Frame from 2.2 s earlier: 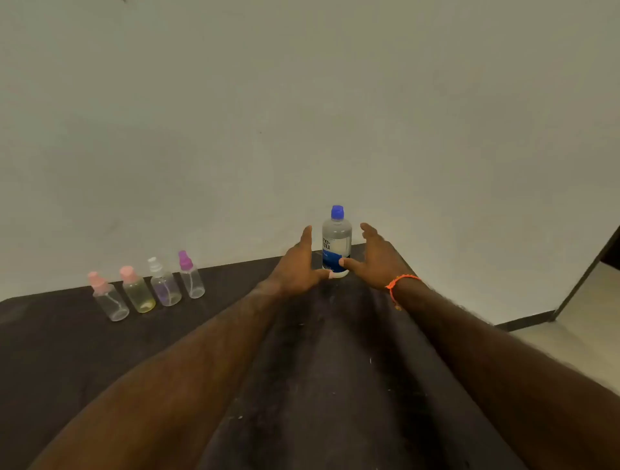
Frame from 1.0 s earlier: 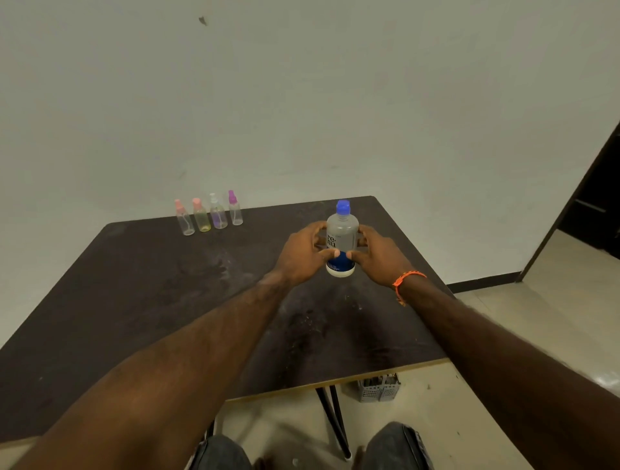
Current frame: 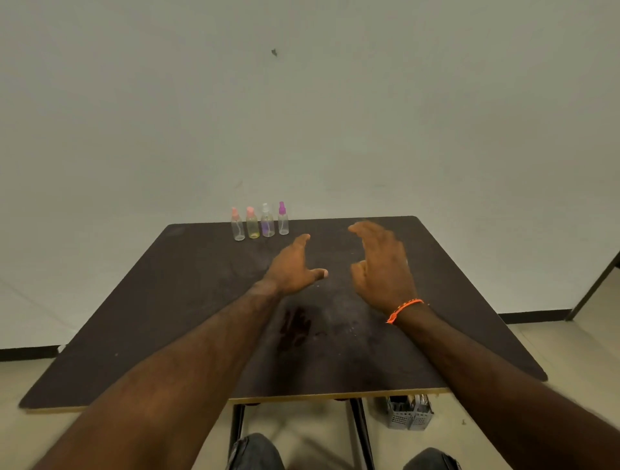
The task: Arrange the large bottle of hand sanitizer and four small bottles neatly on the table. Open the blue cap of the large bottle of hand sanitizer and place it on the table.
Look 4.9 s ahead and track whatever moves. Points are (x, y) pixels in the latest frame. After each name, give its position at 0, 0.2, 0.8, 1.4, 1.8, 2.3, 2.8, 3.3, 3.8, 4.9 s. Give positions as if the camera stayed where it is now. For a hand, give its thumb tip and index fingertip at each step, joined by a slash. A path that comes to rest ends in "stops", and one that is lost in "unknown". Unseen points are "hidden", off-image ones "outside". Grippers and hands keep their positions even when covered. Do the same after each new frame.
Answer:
slim clear small bottle (purple nozzle): (283, 224) (283, 224) (283, 224) (274, 232) (273, 262) (273, 288) stops
purple spray nozzle cap: (282, 207) (282, 207) (282, 207) (273, 217) (271, 244) (271, 270) (275, 267) stops
purple-tinted small bottle (white nozzle): (267, 226) (267, 226) (267, 226) (261, 231) (259, 263) (256, 289) stops
white spray nozzle cap: (265, 208) (265, 208) (265, 208) (258, 214) (255, 242) (254, 269) stops
yellowish small bottle (pink cap): (253, 228) (253, 228) (253, 228) (249, 232) (245, 264) (241, 290) stops
round pink cap: (250, 211) (250, 211) (250, 211) (246, 215) (242, 243) (237, 271) stops
small clear bottle with pink spray nozzle: (237, 227) (237, 227) (237, 227) (239, 230) (232, 261) (224, 288) (219, 288) (215, 288) hidden (219, 290)
left hand: (326, 273)/(304, 235) (292, 262)/(257, 227) (245, 232)/(215, 216) (252, 237)/(251, 230) (247, 269)/(245, 259) (244, 301)/(240, 284) (242, 301)/(238, 288) (238, 304)/(223, 272) (256, 285)/(234, 244) (404, 277)/(379, 258)
right hand: (362, 267)/(353, 231) (310, 270)/(307, 235) (272, 228)/(298, 204) (260, 235)/(261, 226) (259, 266)/(259, 255) (256, 295)/(258, 277) (264, 300)/(265, 272) (277, 298)/(275, 269) (317, 288)/(301, 268) (387, 247)/(394, 245)

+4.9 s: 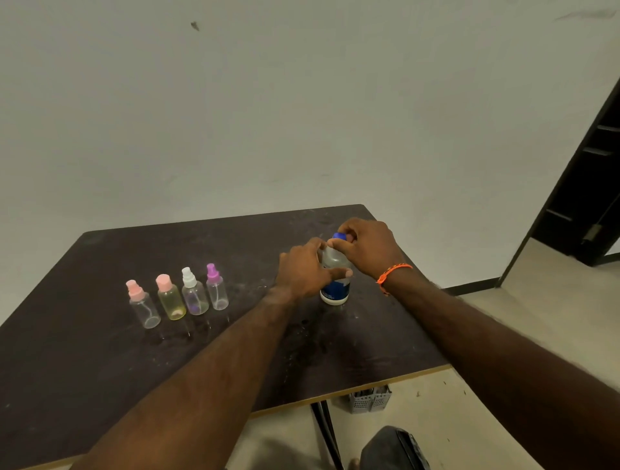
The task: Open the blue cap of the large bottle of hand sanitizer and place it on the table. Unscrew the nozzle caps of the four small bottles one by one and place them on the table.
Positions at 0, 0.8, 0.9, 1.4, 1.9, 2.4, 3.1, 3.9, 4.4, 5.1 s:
large clear bottle with blue label: (335, 275) (335, 275) (336, 275) (336, 275) (335, 275) (336, 275) (336, 274) (339, 263) (342, 249) (340, 251)
blue bottle cap: (340, 236) (339, 238) (338, 241) (338, 239) (337, 238) (340, 236) (382, 259) (381, 281) (381, 294) (381, 294)
left hand: (352, 269)/(326, 251) (350, 271)/(328, 252) (350, 270)/(327, 251) (350, 270)/(328, 251) (349, 270)/(327, 251) (349, 270)/(327, 252) (352, 270)/(330, 253) (350, 262)/(340, 243) (355, 248)/(336, 223) (221, 267)/(203, 244)
right hand: (332, 240)/(339, 237) (340, 244)/(332, 236) (344, 249)/(327, 235) (343, 242)/(333, 237) (337, 243)/(330, 236) (333, 242)/(332, 234) (381, 264)/(378, 253) (340, 277)/(348, 248) (344, 268)/(358, 240) (241, 296)/(247, 266)

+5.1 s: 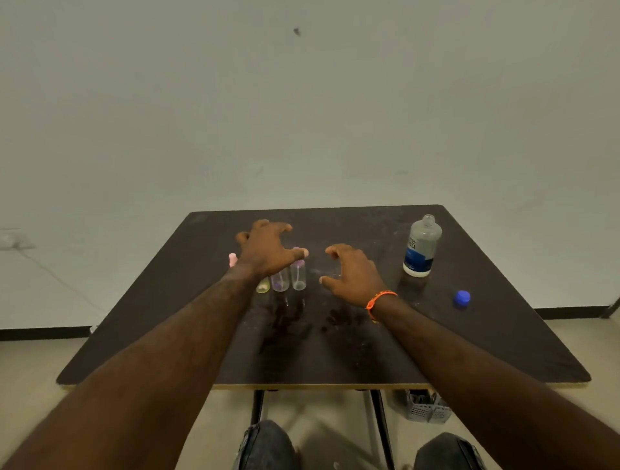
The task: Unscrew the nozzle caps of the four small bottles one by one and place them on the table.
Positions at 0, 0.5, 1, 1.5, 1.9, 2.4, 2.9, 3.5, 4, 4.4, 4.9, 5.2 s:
slim clear small bottle (purple nozzle): (298, 276) (300, 281) (343, 296) stops
purple spray nozzle cap: (298, 260) (300, 259) (346, 273) (341, 273) (341, 274) (342, 272) (342, 270) (341, 271) (341, 271) (342, 271) (426, 261) (436, 298)
left hand: (305, 250)/(290, 229) (293, 259)/(296, 255) (340, 302)/(340, 277) (346, 297)/(336, 290) (345, 295)/(338, 286) (341, 295)/(337, 288) (343, 295)/(336, 287) (343, 295)/(336, 288) (342, 295)/(337, 287) (342, 295)/(336, 290) (342, 294)/(338, 289) (342, 295)/(340, 285)
right hand: (321, 279)/(327, 253) (297, 265)/(302, 264) (341, 292)/(344, 279) (337, 277)/(346, 284) (339, 282)/(337, 269) (334, 281)/(333, 261) (334, 277)/(337, 265) (339, 279)/(341, 270) (333, 277)/(340, 268) (333, 279)/(340, 271) (418, 263)/(426, 265) (430, 292)/(443, 299)

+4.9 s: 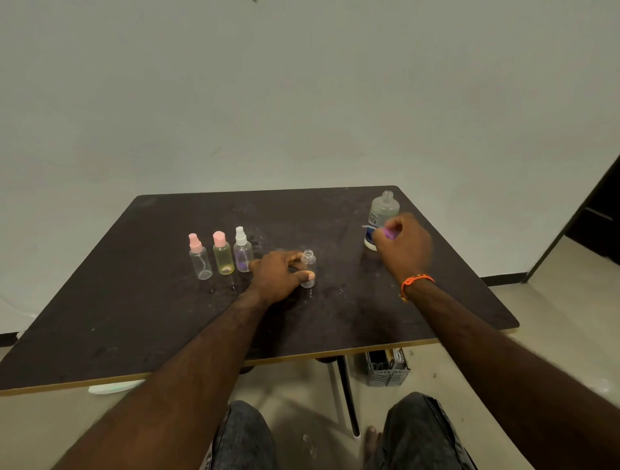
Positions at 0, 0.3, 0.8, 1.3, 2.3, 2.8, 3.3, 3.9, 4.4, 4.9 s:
slim clear small bottle (purple nozzle): (308, 270) (308, 271) (308, 270) (308, 261) (294, 233) stops
purple spray nozzle cap: (388, 233) (397, 268) stops
purple-tinted small bottle (white nozzle): (244, 257) (244, 257) (244, 257) (244, 257) (244, 257) (250, 258) (290, 273) (298, 277) stops
white spray nozzle cap: (240, 235) (240, 235) (240, 235) (240, 235) (240, 235) (264, 241) (291, 247) (298, 251) stops
left hand: (310, 269)/(306, 265) (310, 270)/(307, 262) (310, 271)/(306, 256) (311, 260)/(307, 249) (295, 228)/(279, 210) (249, 239)/(243, 230) (298, 253)/(291, 245) (305, 277)/(302, 269) (307, 272)/(302, 262) (301, 272)/(300, 263)
right hand: (381, 235)/(388, 237) (391, 263)/(402, 268) (385, 267)/(407, 262) (323, 269)/(320, 255) (315, 244)/(310, 230) (305, 245)/(302, 234) (298, 271)/(294, 248) (295, 259)/(299, 253) (298, 255)/(299, 254) (292, 258)/(301, 257)

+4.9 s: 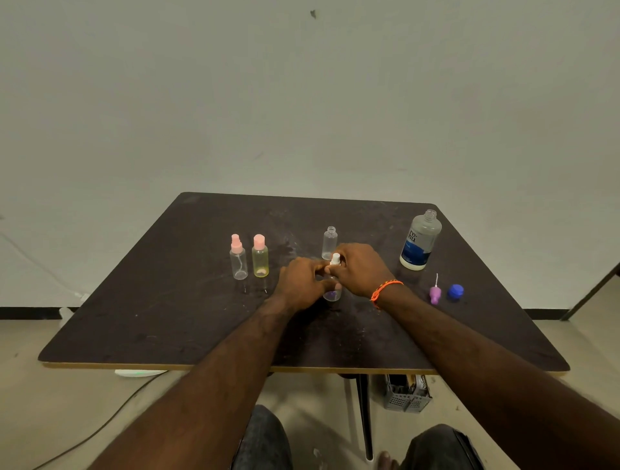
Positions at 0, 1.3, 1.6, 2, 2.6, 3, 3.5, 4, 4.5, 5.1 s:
purple-tinted small bottle (white nozzle): (332, 286) (331, 286) (332, 287) (332, 286) (332, 285) (333, 285) (332, 286) (332, 286) (333, 285) (313, 261)
white spray nozzle cap: (335, 260) (336, 260) (335, 262) (335, 259) (336, 260) (365, 231) hidden hidden hidden (425, 291)
left hand: (336, 283)/(335, 274) (338, 287)/(335, 275) (338, 286)/(335, 272) (336, 286)/(333, 279) (337, 287)/(334, 275) (338, 287)/(335, 275) (337, 287)/(335, 269) (338, 287)/(332, 270) (339, 286)/(337, 275) (320, 258)/(313, 251)
right hand: (329, 268)/(338, 268) (331, 264)/(338, 256) (338, 266)/(329, 258) (331, 265)/(336, 260) (341, 265)/(327, 258) (362, 232)/(361, 226) (404, 289)/(404, 283) (402, 293)/(406, 288) (385, 288)/(386, 284) (326, 267)/(326, 253)

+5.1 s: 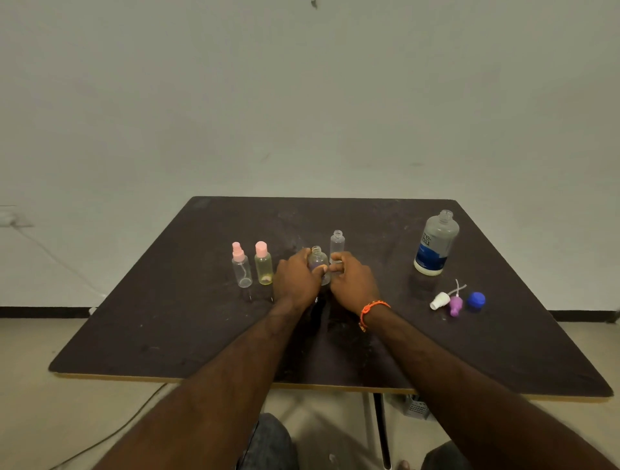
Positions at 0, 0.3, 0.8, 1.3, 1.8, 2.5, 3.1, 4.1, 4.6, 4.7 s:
purple-tinted small bottle (white nozzle): (319, 267) (314, 255) stops
yellowish small bottle (pink cap): (264, 269) (264, 269) (264, 269) (264, 269) (288, 279) (342, 303) stops
round pink cap: (262, 248) (262, 248) (262, 248) (262, 248) (291, 258) (344, 279) stops
left hand: (325, 265)/(318, 257) (318, 257)/(316, 247) (311, 258)/(308, 232) (261, 256)/(253, 247) (276, 276)/(288, 256) (344, 305)/(347, 287) stops
right hand: (332, 275)/(332, 259) (326, 272)/(323, 254) (327, 271)/(324, 259) (282, 280)/(284, 252) (292, 274)/(291, 262) (335, 284)/(345, 283) (333, 279)/(345, 270) (334, 279)/(346, 267) (343, 282)/(339, 274) (346, 283)/(337, 273)

